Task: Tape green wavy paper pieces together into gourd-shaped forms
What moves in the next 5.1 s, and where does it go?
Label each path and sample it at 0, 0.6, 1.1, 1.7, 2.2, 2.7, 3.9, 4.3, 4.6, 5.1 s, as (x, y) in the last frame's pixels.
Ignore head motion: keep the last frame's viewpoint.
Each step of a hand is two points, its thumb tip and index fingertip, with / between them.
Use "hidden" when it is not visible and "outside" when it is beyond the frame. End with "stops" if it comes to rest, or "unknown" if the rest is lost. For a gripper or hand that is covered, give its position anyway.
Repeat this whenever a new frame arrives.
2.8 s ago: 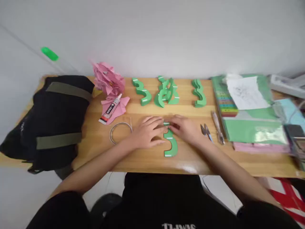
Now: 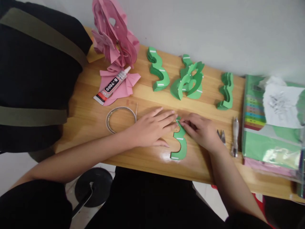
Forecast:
green wavy paper piece: (181, 139) (181, 139) (180, 138) (181, 139) (181, 139) (180, 138) (200, 140) (260, 130) outside hidden
left hand: (168, 145)/(177, 125) (169, 145)/(176, 126) (168, 145)/(177, 125) (168, 145)/(176, 125) (167, 145)/(177, 125) (169, 138)/(176, 125) (190, 124)/(189, 120) (245, 131)/(243, 121) (303, 147)/(288, 153) unknown
right hand: (181, 123)/(179, 124) (181, 122)/(176, 122) (181, 122)/(176, 122) (180, 123)/(177, 124) (178, 121)/(176, 122) (208, 114)/(202, 118) (266, 110)/(255, 104) (256, 129)/(246, 122) outside/(297, 152) unknown

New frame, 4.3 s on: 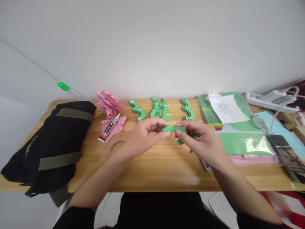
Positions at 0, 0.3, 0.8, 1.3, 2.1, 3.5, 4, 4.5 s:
green wavy paper piece: (177, 131) (185, 136) (184, 139) (184, 143) (182, 143) (187, 148) (194, 150) (188, 140)
left hand: (169, 133)/(169, 129) (171, 133)/(174, 138) (174, 138)/(175, 142) (173, 140)/(171, 147) (174, 138)/(176, 144) (177, 141)/(179, 146) (175, 148)/(177, 145) (180, 142)/(182, 149)
right hand: (175, 131)/(173, 129) (183, 137)/(180, 136) (184, 132)/(183, 141) (181, 135)/(181, 142) (186, 139)/(185, 144) (195, 148)/(196, 154) (189, 144)/(194, 147) (190, 127)/(190, 128)

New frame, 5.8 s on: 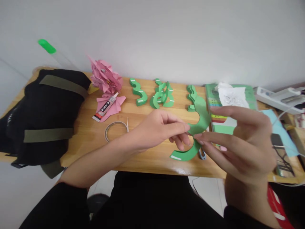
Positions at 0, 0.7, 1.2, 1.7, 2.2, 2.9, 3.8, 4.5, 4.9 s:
green wavy paper piece: (198, 129) (199, 132) (189, 124) (190, 112) (204, 92) (222, 89) (248, 98) (253, 135) (211, 128)
white tape backing strip: (191, 134) (203, 138) hidden hidden hidden hidden hidden hidden hidden
white tape backing strip: hidden hidden hidden hidden (191, 127) (193, 118) (197, 113) hidden hidden
left hand: (190, 128)/(191, 143) (187, 129)/(187, 142) (184, 121)/(180, 131) (183, 110)/(180, 118) (186, 117)/(184, 127) (191, 118)/(190, 123) (192, 110)/(195, 116) (247, 95)/(242, 92) (213, 99)/(212, 101)
right hand: (205, 134)/(198, 139) (209, 136)/(211, 141) unknown

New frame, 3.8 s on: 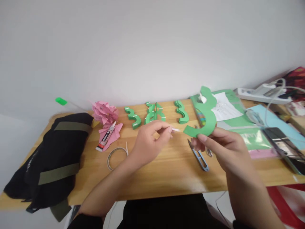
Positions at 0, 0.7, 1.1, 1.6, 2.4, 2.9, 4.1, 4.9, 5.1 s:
green wavy paper piece: (207, 111) (239, 136) (199, 138) (167, 147) (160, 142) (164, 151) (168, 150) (168, 147) (169, 150)
green wavy paper piece: (150, 114) (150, 114) (150, 114) (150, 118) (151, 140) (157, 157) (162, 170) (183, 153) (183, 153)
left hand: (170, 128)/(175, 133) (226, 99)/(223, 97) (194, 111)/(195, 113) (147, 121)/(145, 124) (160, 161)/(156, 152) (152, 144)/(155, 145) (160, 149)/(157, 145) (163, 146)/(165, 143) (162, 149)/(165, 145)
right hand: (198, 137)/(197, 144) (238, 146)/(227, 156) (199, 155)/(198, 165) (165, 159)/(174, 168) (161, 144)/(164, 152) (163, 159)/(166, 167) (166, 167)/(171, 179) (185, 152)/(184, 155) (185, 152)/(185, 154)

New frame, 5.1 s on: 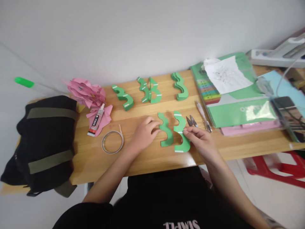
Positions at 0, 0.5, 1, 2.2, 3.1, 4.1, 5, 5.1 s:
green wavy paper piece: (181, 131) (169, 129) (166, 129) (165, 130) (164, 130) (163, 129) stops
left hand: (159, 129)/(161, 125) (163, 147)/(161, 141) (163, 146)/(162, 142) (163, 146)/(161, 142) (161, 150)/(162, 148) (162, 160)/(160, 145) (163, 157)/(160, 145) (163, 157)/(160, 145)
right hand: (183, 131)/(183, 133) (169, 132)/(172, 130) (168, 132)/(169, 130) (167, 140)/(169, 132) (166, 140)/(168, 132) (165, 134)/(166, 130) (166, 128)/(169, 131) (166, 128)/(169, 132)

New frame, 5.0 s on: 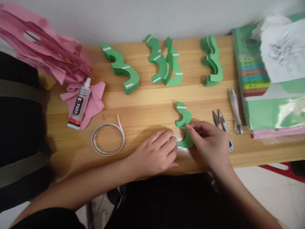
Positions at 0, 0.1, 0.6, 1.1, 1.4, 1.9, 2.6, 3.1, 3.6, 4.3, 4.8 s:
left hand: (179, 163)/(174, 146) (180, 163)/(174, 146) (179, 157)/(173, 147) (179, 144)/(173, 149) (181, 145)/(180, 134) (180, 144)/(178, 128) stops
right hand: (186, 126)/(187, 129) (186, 126)/(187, 130) (188, 130)/(188, 129) (191, 132)/(191, 130) (191, 131)/(190, 131) (190, 129)/(189, 130) (190, 129)/(189, 130) (190, 126)/(189, 124) (185, 109)/(186, 113) (188, 113)/(185, 104) (186, 113)/(182, 111)

